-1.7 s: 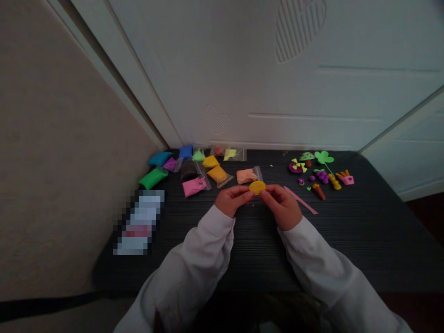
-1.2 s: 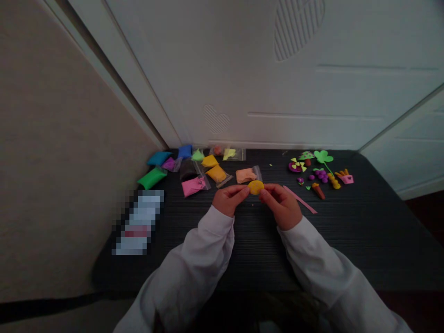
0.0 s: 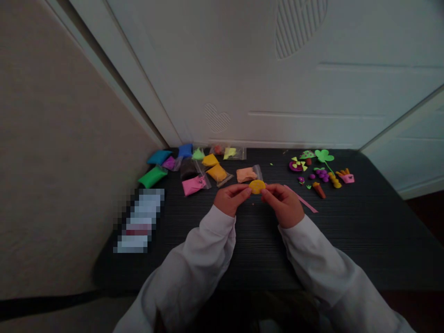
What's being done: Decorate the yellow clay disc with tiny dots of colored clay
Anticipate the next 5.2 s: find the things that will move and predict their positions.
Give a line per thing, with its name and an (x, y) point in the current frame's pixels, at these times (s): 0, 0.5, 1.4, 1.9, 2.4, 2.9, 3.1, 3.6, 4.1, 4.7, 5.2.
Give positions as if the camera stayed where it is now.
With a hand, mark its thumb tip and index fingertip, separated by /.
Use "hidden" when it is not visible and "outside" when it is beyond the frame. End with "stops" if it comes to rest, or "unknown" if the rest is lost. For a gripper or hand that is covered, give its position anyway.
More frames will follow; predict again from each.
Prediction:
yellow clay disc: (257, 186) (258, 190) (257, 197) (260, 192) (258, 223) stops
left hand: (253, 189)/(252, 187) (253, 195)/(252, 192) (256, 205)/(256, 213) (244, 187)/(249, 192) (255, 204)/(257, 201) (258, 198)/(258, 198) (258, 196)/(258, 195) (258, 196)/(257, 196) (258, 198)/(256, 197) (259, 198)/(257, 197) (255, 192)/(253, 192)
right hand: (262, 192)/(261, 192) (267, 193)/(263, 199) (266, 203)/(262, 202) (267, 198)/(266, 202) (261, 218)/(267, 226) (265, 199)/(262, 196) (262, 200)/(259, 196) (263, 198)/(259, 196) (262, 202)/(256, 198) (263, 202)/(258, 199) (267, 197)/(266, 198)

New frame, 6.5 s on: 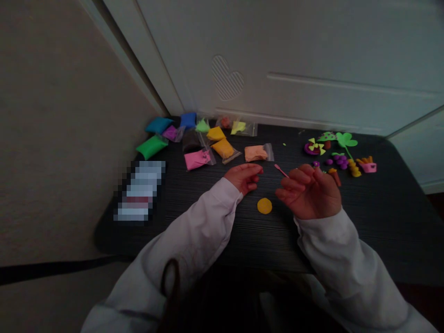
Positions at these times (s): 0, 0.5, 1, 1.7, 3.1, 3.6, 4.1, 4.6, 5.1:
right hand: (315, 171)/(312, 174) (315, 174)/(314, 175) (317, 163)/(317, 165) (307, 163)/(309, 164) (295, 172)/(293, 175) (307, 177)/(304, 179) (311, 179)/(309, 184) (283, 206)/(280, 203) (275, 208)/(271, 204)

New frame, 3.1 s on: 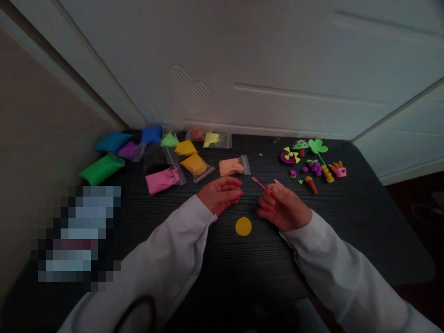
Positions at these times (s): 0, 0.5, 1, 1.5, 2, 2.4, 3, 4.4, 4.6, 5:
pink ball-tipped sculpting tool: (260, 184) (260, 184) (260, 184) (260, 184) (260, 184) (260, 184) (260, 184) (260, 184) (260, 184) (260, 197)
right hand: (272, 190)/(270, 195) (283, 198)/(281, 201) (287, 201)/(286, 207) (264, 228)/(260, 225) (256, 229)/(251, 226) (255, 230)/(250, 226) (258, 235)/(250, 224) (263, 236)/(251, 225) (262, 237)/(251, 226) (274, 212)/(270, 198)

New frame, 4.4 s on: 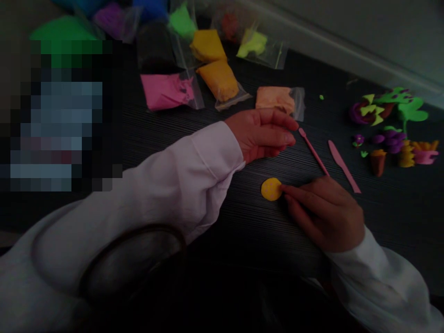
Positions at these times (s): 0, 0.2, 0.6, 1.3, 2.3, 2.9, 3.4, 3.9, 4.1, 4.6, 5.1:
pink ball-tipped sculpting tool: (315, 154) (315, 154) (316, 154) (329, 174) hidden (333, 173) (358, 188) (340, 211) (335, 209) (339, 210) (339, 210)
right hand: (292, 204)/(282, 189) (289, 205)/(280, 189) (316, 181)/(320, 162) (324, 186)/(336, 179) unknown

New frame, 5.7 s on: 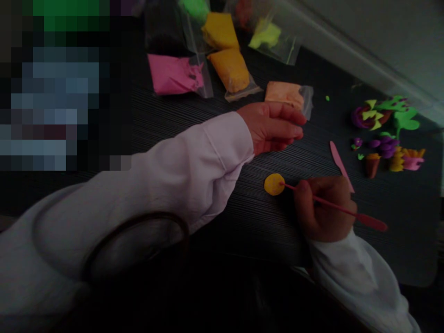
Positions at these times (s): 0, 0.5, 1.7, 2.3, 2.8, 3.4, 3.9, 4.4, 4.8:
pink ball-tipped sculpting tool: (332, 204) (335, 199) (358, 182) (359, 160) (329, 168) (352, 182) (370, 187) (374, 189) (376, 193)
left hand: (303, 126)/(304, 125) (300, 132)/(304, 125) (304, 144)/(309, 119) (300, 135)/(304, 119) (301, 139)/(300, 124) (303, 130)/(305, 122) stops
right hand: (300, 187)/(308, 192) (303, 184)/(311, 189) (332, 169)/(336, 177) (364, 166)/(345, 156) (306, 151)/(306, 135) (317, 157)/(326, 147) (324, 161)/(332, 153) (326, 161)/(334, 150) (326, 163)/(336, 149)

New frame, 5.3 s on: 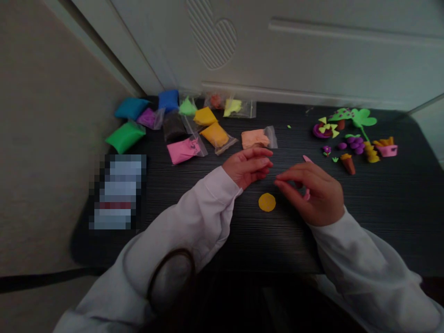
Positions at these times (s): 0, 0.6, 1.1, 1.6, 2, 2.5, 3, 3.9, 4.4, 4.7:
pink ball-tipped sculpting tool: (307, 194) (286, 205) (287, 205) (287, 213) (285, 214) (284, 214) (288, 204) (299, 183) stops
left hand: (269, 162)/(271, 155) (269, 157)/(274, 154) (268, 155)/(275, 151) (267, 153)/(274, 152) (268, 153)/(274, 154) (268, 153)/(275, 154) (268, 150)/(273, 154) stops
right hand: (280, 187)/(278, 180) (273, 202)/(265, 195) (273, 203)/(264, 191) (278, 210)/(266, 192) stops

